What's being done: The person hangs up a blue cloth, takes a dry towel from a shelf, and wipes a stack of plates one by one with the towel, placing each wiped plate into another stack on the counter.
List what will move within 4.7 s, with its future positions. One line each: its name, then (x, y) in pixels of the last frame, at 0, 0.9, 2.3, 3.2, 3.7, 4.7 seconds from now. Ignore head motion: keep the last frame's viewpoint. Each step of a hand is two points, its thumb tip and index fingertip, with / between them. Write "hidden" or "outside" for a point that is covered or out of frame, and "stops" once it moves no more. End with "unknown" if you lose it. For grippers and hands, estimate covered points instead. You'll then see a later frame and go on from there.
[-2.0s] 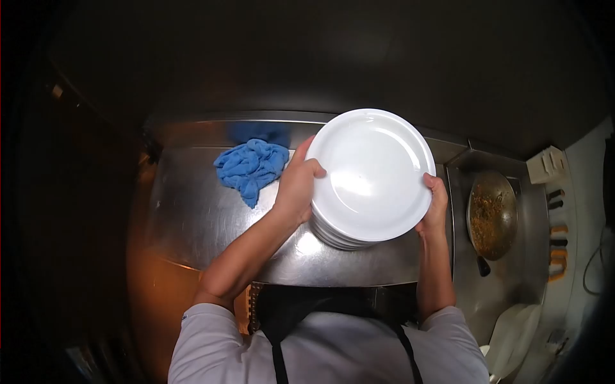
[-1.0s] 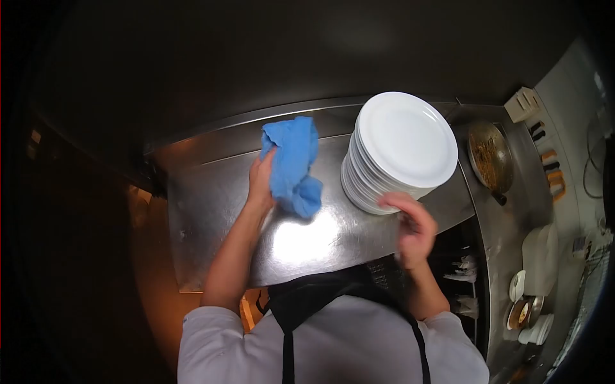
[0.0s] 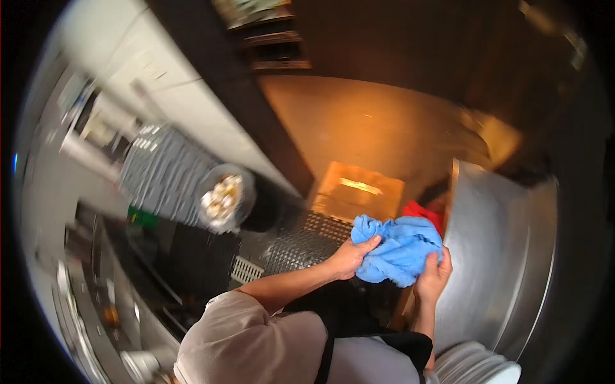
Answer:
blue cloth: (398, 249) (147, 257) (80, 182) (106, 118) (116, 125) (85, 158)
cream towel: hidden (67, 185) (98, 123) (86, 140) (101, 201) (95, 216)
left hand: (378, 235)/(387, 233) (173, 277)/(161, 265) (88, 194)/(91, 186) (90, 112)/(91, 110) (97, 111)/(98, 111) (142, 210)/(143, 213)
right hand: (430, 252)/(428, 242) (151, 241)/(150, 238) (97, 123)/(100, 115) (78, 157)/(79, 147) (94, 209)/(98, 209) (141, 244)/(142, 241)

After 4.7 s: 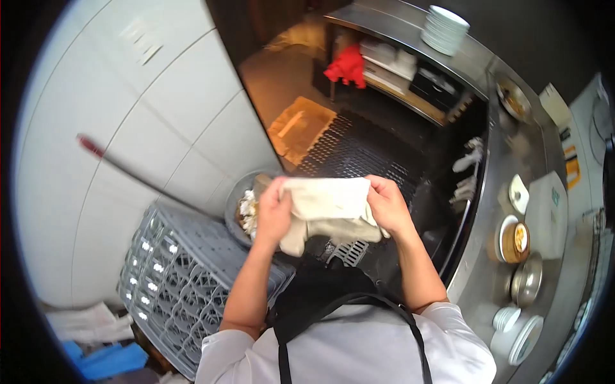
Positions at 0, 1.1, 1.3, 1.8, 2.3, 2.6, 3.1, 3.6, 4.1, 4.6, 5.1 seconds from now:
cream towel: (329, 209) outside outside outside outside outside outside outside outside outside outside
left hand: (292, 190)/(299, 185) (379, 12)/(381, 13) outside (361, 8)/(360, 8) outside outside outside outside outside outside outside
right hand: (360, 185)/(351, 191) (420, 12)/(421, 13) outside (367, 32)/(365, 31) (351, 7)/(352, 6) outside outside outside outside outside outside

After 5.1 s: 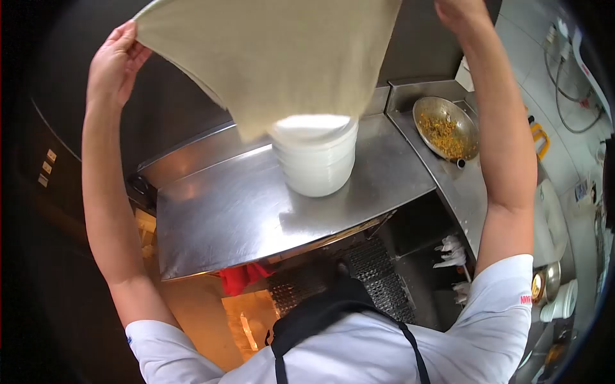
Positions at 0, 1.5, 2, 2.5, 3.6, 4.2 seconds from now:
cream towel: (283, 53) (311, 85) (321, 72) (306, 109) (318, 107) (310, 127)
left hand: (131, 23)/(142, 21) (299, 103)/(294, 90) (253, 54)/(278, 46) (297, 156)/(292, 140) (305, 157)/(296, 146) (305, 145)/(276, 125)
right hand: outside (321, 76)/(324, 80) (336, 47)/(328, 52) (292, 135)/(285, 109) (308, 110)/(310, 85) (304, 144)/(294, 133)

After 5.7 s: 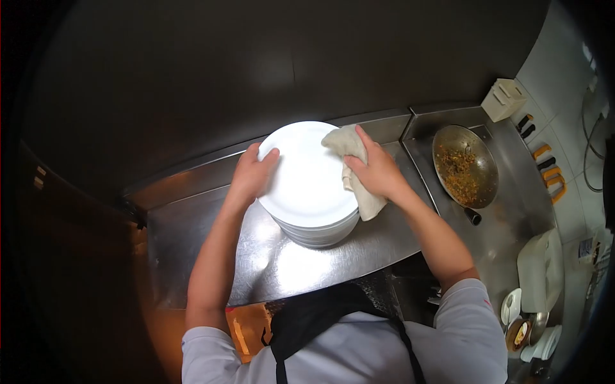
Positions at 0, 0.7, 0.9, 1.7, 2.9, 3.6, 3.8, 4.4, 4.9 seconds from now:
cream towel: (357, 168) (338, 97) (287, 194) (206, 216) (228, 283) (279, 178) (316, 133) (313, 147) (339, 162)
white plate: (309, 174) (322, 207) (248, 199) (202, 251) (179, 244) (179, 232) stops
left hand: (275, 154)/(264, 142) (272, 152)/(280, 153) (200, 179)/(220, 175) (166, 231)/(183, 228) (170, 262)/(168, 263) (304, 253)/(305, 244) (312, 232)/(310, 221) (317, 231)/(313, 222) (313, 234)/(306, 227)
right hand: (348, 161)/(357, 129) (353, 113)/(319, 104) (259, 213)/(254, 191) (200, 244)/(199, 228) (229, 285)/(227, 264) (274, 209)/(259, 179) (297, 150)/(295, 124) (298, 175)/(291, 149) (333, 183)/(336, 154)

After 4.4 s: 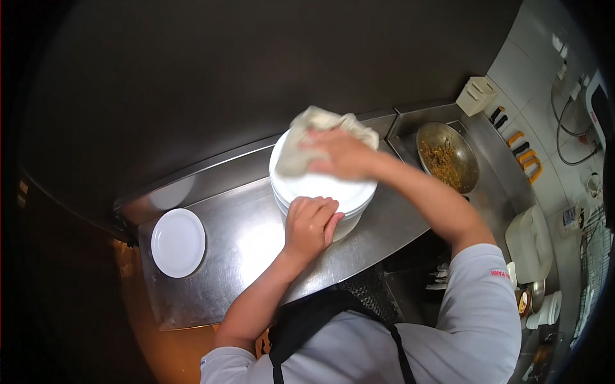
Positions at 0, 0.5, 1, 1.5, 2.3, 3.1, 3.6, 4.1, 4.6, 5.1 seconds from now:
cream towel: (325, 140) (350, 152) (350, 167) (296, 169) (383, 118) (179, 189) (231, 165) (219, 297) (248, 280) (360, 135)
white plate: (323, 169) (323, 169) (323, 169) (323, 169) (321, 137) (251, 218) (175, 204) (163, 246) (175, 250) (177, 242)
left hand: (340, 215)/(336, 206) (335, 219)/(329, 213) (334, 220)/(329, 214) (259, 190)/(260, 163) (292, 124)/(276, 121) (198, 208)/(211, 203) (126, 247)/(130, 229) (154, 275)/(151, 273) (172, 278)/(166, 283) (216, 244)/(195, 233)
right hand: (313, 167)/(302, 144) (347, 171)/(345, 146) (345, 183)/(337, 161) (279, 198)/(275, 164) (379, 122)/(388, 97) (250, 209)/(235, 204) (211, 164)/(219, 151) (209, 300)/(210, 293) (247, 280)/(241, 273) (342, 169)/(346, 161)

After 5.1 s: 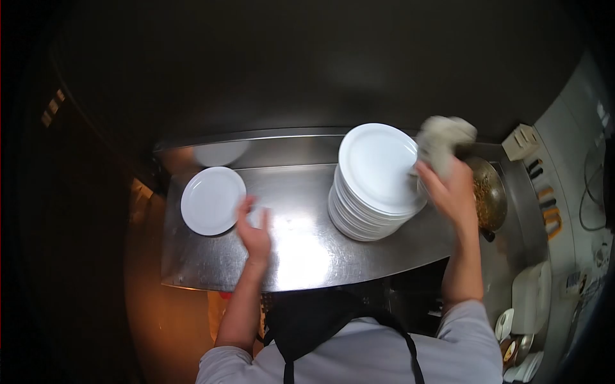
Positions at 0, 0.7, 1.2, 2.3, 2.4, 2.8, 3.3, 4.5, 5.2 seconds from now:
cream towel: (442, 144) (354, 164) (414, 158) (403, 198) (422, 188) (421, 142) (396, 161) (333, 161) (258, 243)
white plate: (382, 169) (382, 169) (382, 169) (382, 169) (382, 169) (391, 157) (351, 145) (257, 174) (225, 172)
left hand: (267, 210)/(248, 194) (382, 213)/(384, 206) (388, 211)/(388, 204) (384, 207)/(335, 149) (369, 171)/(338, 136) (368, 131)/(352, 118) (340, 127)/(349, 131) (190, 203)/(196, 183) (200, 206)/(200, 199)
right hand: (421, 168)/(423, 163) (358, 183)/(345, 151) (406, 181)/(403, 153) (402, 226)/(396, 194) (414, 209)/(414, 178) (422, 147)/(430, 125) (402, 170)/(368, 166) (314, 154)/(314, 144) (249, 225)/(250, 225)

